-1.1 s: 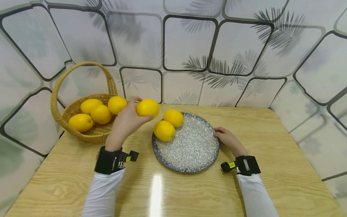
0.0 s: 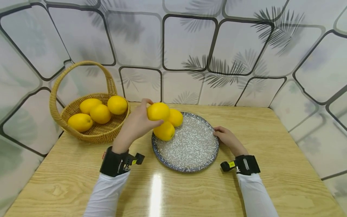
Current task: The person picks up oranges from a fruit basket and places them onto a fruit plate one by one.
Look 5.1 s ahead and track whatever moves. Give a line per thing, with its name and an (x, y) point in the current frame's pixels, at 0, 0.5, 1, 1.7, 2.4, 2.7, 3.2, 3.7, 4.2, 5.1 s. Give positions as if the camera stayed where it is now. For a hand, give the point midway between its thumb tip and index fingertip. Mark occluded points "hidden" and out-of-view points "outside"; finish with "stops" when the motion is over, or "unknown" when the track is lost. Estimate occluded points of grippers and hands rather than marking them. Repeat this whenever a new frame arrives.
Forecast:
yellow lemon-like citrus fruit: (158, 113) (165, 115) (172, 120) (180, 127) (188, 135) (188, 135) (203, 141) stops
left hand: (157, 112) (164, 115) (171, 120) (179, 126) (187, 135) (187, 135) (186, 132) (192, 136) stops

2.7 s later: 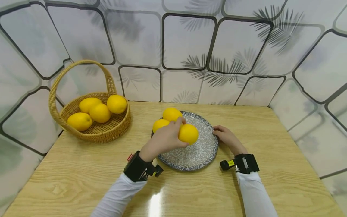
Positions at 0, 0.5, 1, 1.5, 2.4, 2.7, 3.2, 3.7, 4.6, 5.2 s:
yellow lemon-like citrus fruit: (188, 134) (202, 140) stops
left hand: (187, 134) (185, 131) (191, 135) (191, 136) (189, 134) (179, 126) (155, 113) (138, 106) (133, 107) (133, 107)

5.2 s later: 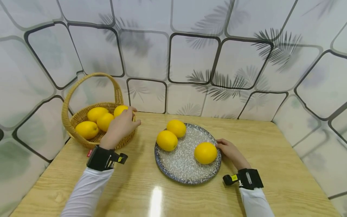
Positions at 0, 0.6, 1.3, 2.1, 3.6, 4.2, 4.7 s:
yellow lemon-like citrus fruit: (123, 113) (123, 113) (123, 113) (123, 113) (123, 113) (123, 113) (133, 121)
left hand: (139, 116) (139, 121) (139, 134) (138, 133) (129, 135) (131, 132) (130, 119)

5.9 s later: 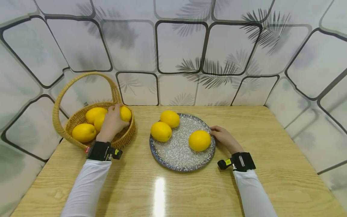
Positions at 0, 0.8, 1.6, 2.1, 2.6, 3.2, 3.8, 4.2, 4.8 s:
yellow lemon-like citrus fruit: (123, 115) (123, 118) (124, 113) (132, 111) (141, 115) (162, 130) (174, 143) (177, 149) (177, 151)
left hand: (125, 114) (127, 117) (126, 113) (134, 110) (143, 116) (163, 130) (176, 145) (180, 150) (180, 153)

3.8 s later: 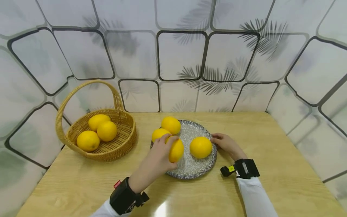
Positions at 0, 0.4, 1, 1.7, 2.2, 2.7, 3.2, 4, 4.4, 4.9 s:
yellow lemon-like citrus fruit: (175, 149) (178, 155) (178, 156) (178, 156) (177, 156) (175, 156) stops
left hand: (177, 151) (181, 156) (181, 158) (181, 158) (180, 157) (180, 157) (179, 154) (157, 131) (141, 121) (118, 120)

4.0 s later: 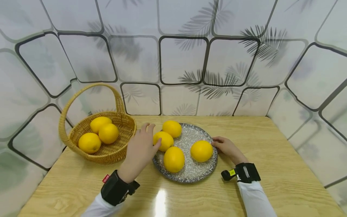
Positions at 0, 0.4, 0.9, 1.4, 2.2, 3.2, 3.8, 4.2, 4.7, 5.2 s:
yellow lemon-like citrus fruit: (108, 133) (108, 133) (108, 133) (108, 133) (109, 132) (109, 133) (109, 133) (109, 131) (111, 129) (114, 127)
left hand: (158, 133) (142, 124) (120, 122) (114, 127) (114, 131) (114, 131) (115, 132) (115, 130) (116, 128) (119, 126)

